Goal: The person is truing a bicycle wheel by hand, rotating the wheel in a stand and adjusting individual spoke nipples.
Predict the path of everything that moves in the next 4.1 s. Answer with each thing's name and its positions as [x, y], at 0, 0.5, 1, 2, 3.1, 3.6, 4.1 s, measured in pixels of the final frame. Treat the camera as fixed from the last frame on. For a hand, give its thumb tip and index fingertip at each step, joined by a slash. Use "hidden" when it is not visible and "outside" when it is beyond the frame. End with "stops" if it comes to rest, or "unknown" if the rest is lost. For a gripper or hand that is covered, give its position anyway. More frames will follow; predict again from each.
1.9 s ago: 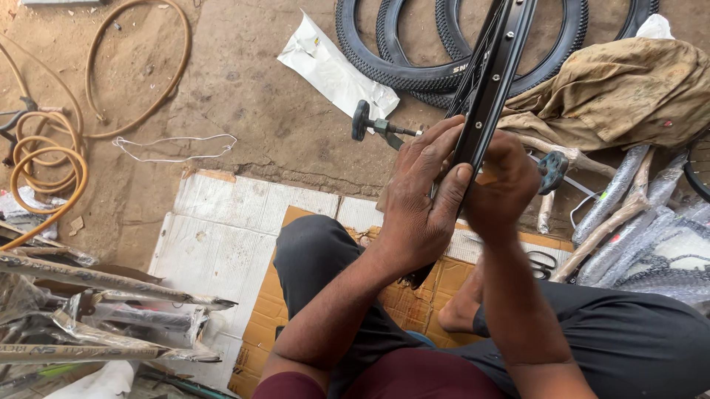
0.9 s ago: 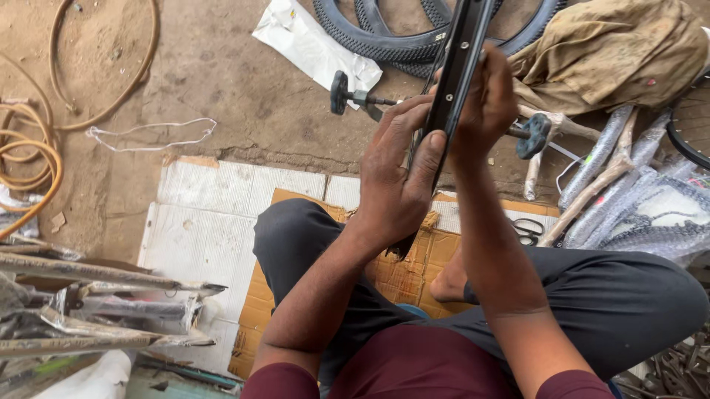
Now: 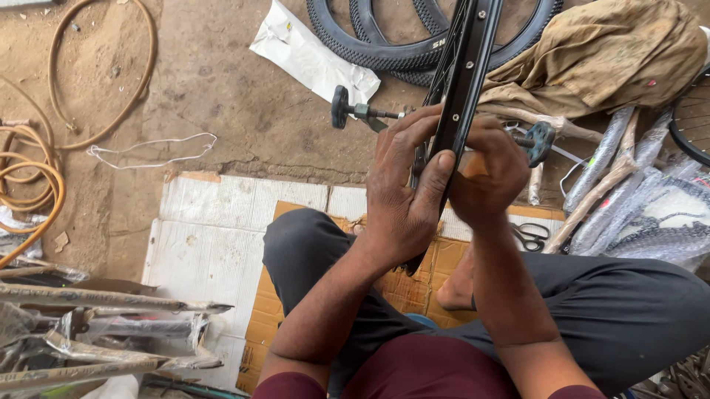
black spoked bicycle wheel: [455, 120] [448, 120] [449, 132] [451, 145] [413, 125] [397, 147] [411, 158]
left hand: [448, 155]/[439, 122] [459, 112]/[444, 65] unknown
right hand: [431, 154]/[453, 137] [458, 152]/[462, 140] [494, 96]/[498, 110] [503, 103]/[516, 104] unknown

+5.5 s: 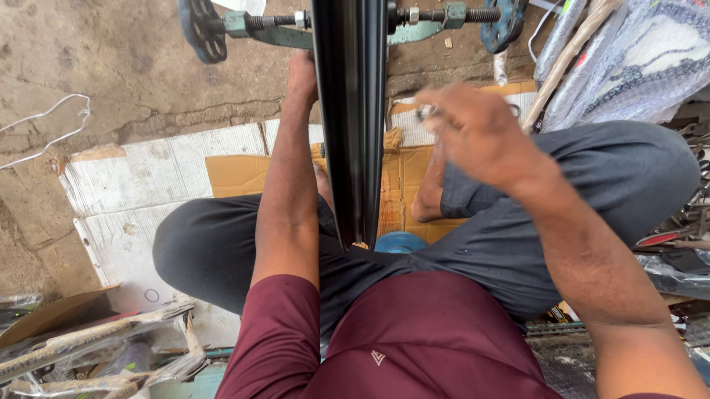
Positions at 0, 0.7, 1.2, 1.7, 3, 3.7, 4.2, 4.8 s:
black spoked bicycle wheel: [351, 61] [346, 64] [341, 66] [339, 69] [344, 62] [339, 60] stops
small round metal spoke wrench: [425, 112] [382, 212] [381, 211] [381, 209] [380, 208] stops
right hand: [429, 121]/[420, 100] [391, 236]/[385, 230] [386, 238]/[387, 231] [386, 233]/[385, 225] [383, 228]/[383, 222] stops

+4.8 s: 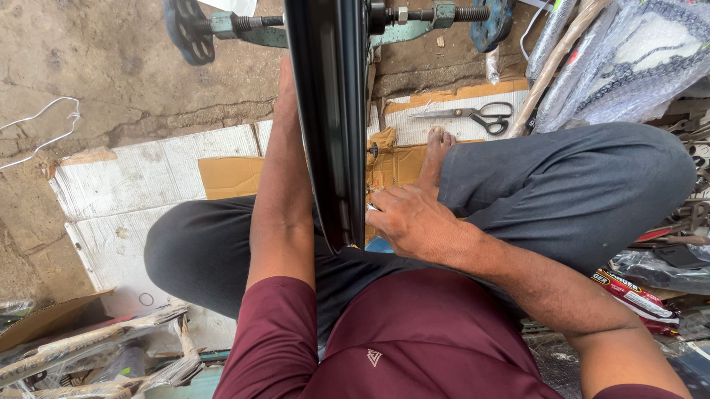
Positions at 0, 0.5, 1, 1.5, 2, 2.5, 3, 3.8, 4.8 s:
black spoked bicycle wheel: [328, 61] [327, 62] [331, 60] [331, 58] [325, 56] [323, 64] [314, 86] [334, 11] [323, 11]
small round metal spoke wrench: [372, 206] [370, 205] [371, 203] [374, 206] [379, 211] [365, 223] [360, 175] [349, 64] [377, 6]
left hand: [321, 47]/[326, 56] [322, 45]/[328, 51] [325, 50]/[328, 61] [323, 50]/[328, 61] [315, 36]/[334, 44] [307, 49]/[329, 55] [314, 97]/[331, 95] [308, 103]/[313, 79] [318, 70]/outside
right hand: [382, 225]/[378, 221] [379, 227]/[373, 220] [374, 222]/[374, 217] [351, 224]/[368, 215] [363, 273]/[377, 233] [353, 256]/[363, 240] [419, 174]/[421, 166] [345, 75]/[346, 52] [327, 83]/[313, 27]

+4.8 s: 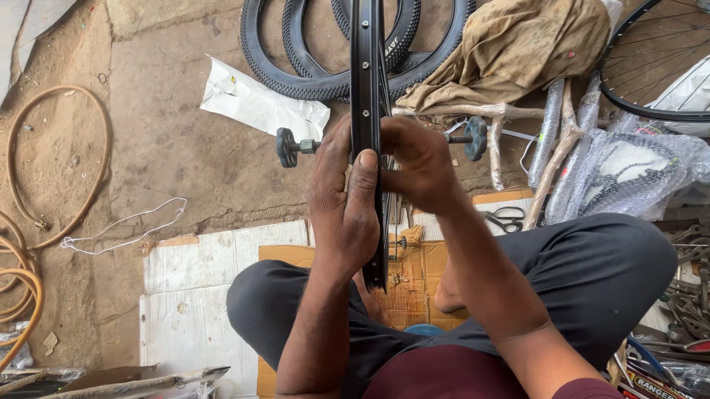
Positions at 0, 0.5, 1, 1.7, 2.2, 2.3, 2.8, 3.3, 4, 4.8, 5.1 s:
black spoked bicycle wheel: [368, 133] [372, 145] [369, 142] [370, 147] [369, 148] [368, 144] [371, 148] [374, 151] [391, 166] [399, 173] [400, 171]
small round metal spoke wrench: [397, 134] [406, 115] hidden hidden hidden hidden hidden hidden hidden hidden hidden
left hand: [365, 156]/[361, 117] [371, 171]/[365, 142] [367, 157]/[356, 122] [359, 161]/[359, 117] [369, 143]/[344, 91] [368, 140]/[344, 83] [370, 139]/[343, 88] [371, 137]/[340, 91] unknown
right hand: [369, 168]/[363, 142] [411, 124]/[412, 116] [390, 144]/[370, 132] [362, 157]/[377, 148] [382, 216]/[381, 202] [386, 223]/[381, 207] [367, 230]/[374, 200] [391, 225]/[385, 213] [417, 156]/[419, 145] [411, 173]/[408, 184] [405, 175]/[406, 185]

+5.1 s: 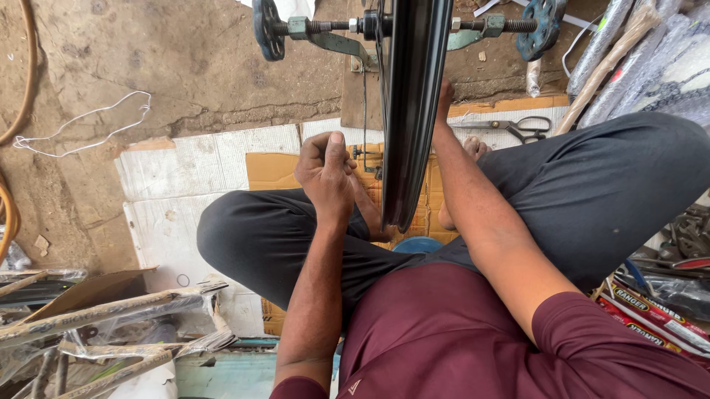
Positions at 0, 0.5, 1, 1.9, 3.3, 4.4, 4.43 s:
black spoked bicycle wheel: [413, 61] [420, 62] [419, 67] [419, 68] [411, 80] [399, 97] [399, 101]
left hand: [336, 138]/[341, 143] [362, 203]/[362, 193] [381, 214]/[373, 187] [384, 217]/[376, 182] [392, 226]/[377, 210] [384, 232]/[381, 221] [383, 234]/[378, 221]
right hand: [419, 67]/[419, 81] [416, 74]/[414, 83] [415, 71]/[413, 76] [416, 74]/[412, 78] [426, 61]/[418, 81] [423, 94]/[422, 81] [424, 100]/[421, 89]

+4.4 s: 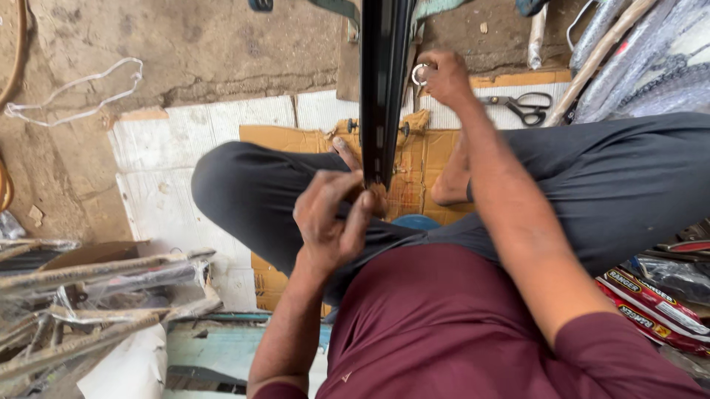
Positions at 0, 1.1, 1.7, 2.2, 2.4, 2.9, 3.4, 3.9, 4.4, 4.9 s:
black spoked bicycle wheel: [384, 47] outside outside outside outside outside outside outside outside outside
small round metal spoke wrench: [422, 74] hidden hidden hidden outside hidden hidden hidden outside outside
left hand: [367, 191]/[361, 175] outside outside outside [394, 32]/outside outside outside outside outside outside
right hand: [420, 67]/[416, 56] [413, 15]/outside outside outside outside outside outside outside outside outside

